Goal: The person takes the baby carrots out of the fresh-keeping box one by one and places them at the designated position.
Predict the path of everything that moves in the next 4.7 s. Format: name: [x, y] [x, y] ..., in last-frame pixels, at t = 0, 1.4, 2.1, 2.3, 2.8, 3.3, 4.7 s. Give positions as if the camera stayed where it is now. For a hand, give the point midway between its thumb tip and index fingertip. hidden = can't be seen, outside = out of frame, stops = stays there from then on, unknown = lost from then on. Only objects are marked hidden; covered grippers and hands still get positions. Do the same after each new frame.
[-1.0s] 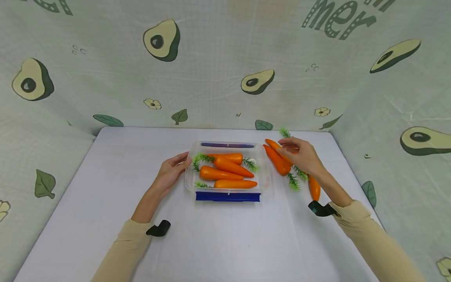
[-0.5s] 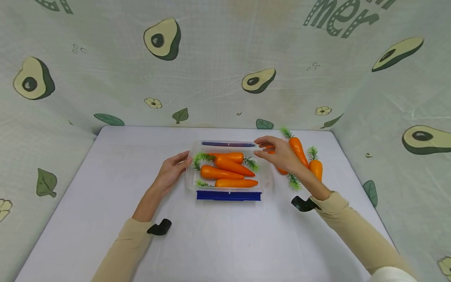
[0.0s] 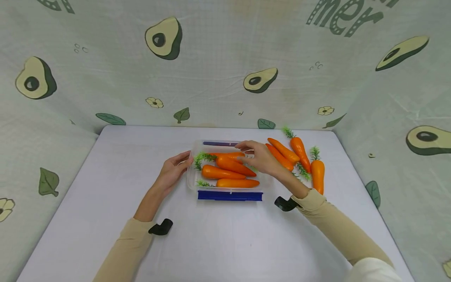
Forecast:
orange carrot with green top: [233, 165] [231, 161] [245, 152] [252, 149] [272, 149] [287, 164] [282, 191]
right hand: [237, 154] [224, 160] [243, 140] [252, 134] [276, 132] [294, 147] [284, 178]

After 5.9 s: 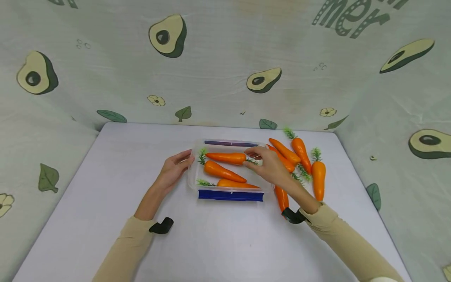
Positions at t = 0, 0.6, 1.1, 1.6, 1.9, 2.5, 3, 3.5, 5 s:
orange carrot with green top: [223, 172] [223, 172] [221, 171] [226, 168] [232, 163] [254, 153] [280, 156] [299, 169] [311, 194]
right hand: [246, 160] [222, 168] [221, 172] [225, 169] [232, 165] [255, 153] [282, 154] [302, 168] [316, 192]

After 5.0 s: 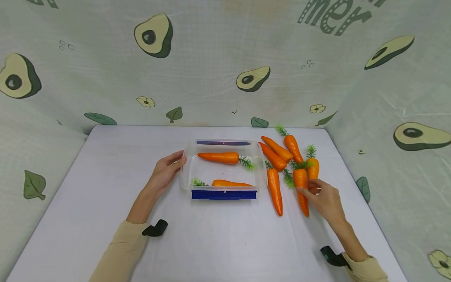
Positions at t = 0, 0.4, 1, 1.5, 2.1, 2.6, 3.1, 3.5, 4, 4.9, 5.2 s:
orange carrot with green top: [230, 184] [230, 184] [230, 184] [230, 184] [230, 184] [230, 184] [225, 182] [227, 181] [238, 170] [260, 152] [272, 154]
right hand: [308, 188] [306, 177] [284, 161] [258, 158] [232, 169] [220, 181] [220, 185] [222, 183] [230, 164] [261, 138] [275, 138]

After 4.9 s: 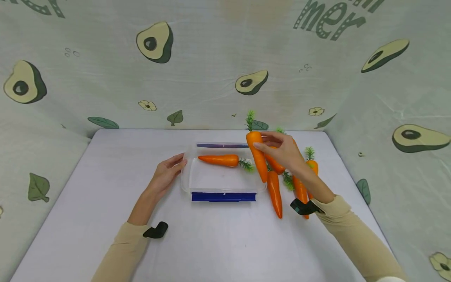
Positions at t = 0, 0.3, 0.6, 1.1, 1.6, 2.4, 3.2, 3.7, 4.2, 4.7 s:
orange carrot with green top: [258, 154] [270, 155] [282, 159] [301, 166] [313, 176] [322, 187] stops
right hand: [259, 140] [273, 140] [286, 144] [309, 153] [324, 164] [333, 178] [335, 177] [325, 165] [304, 153] [279, 148]

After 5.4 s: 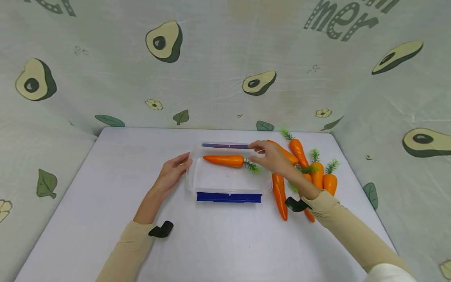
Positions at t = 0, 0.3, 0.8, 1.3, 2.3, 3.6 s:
orange carrot with green top: [226, 161] [226, 161] [226, 161] [226, 162] [256, 138] [336, 162]
right hand: [250, 154] [242, 158] [235, 163] [234, 164] [265, 147] [347, 175]

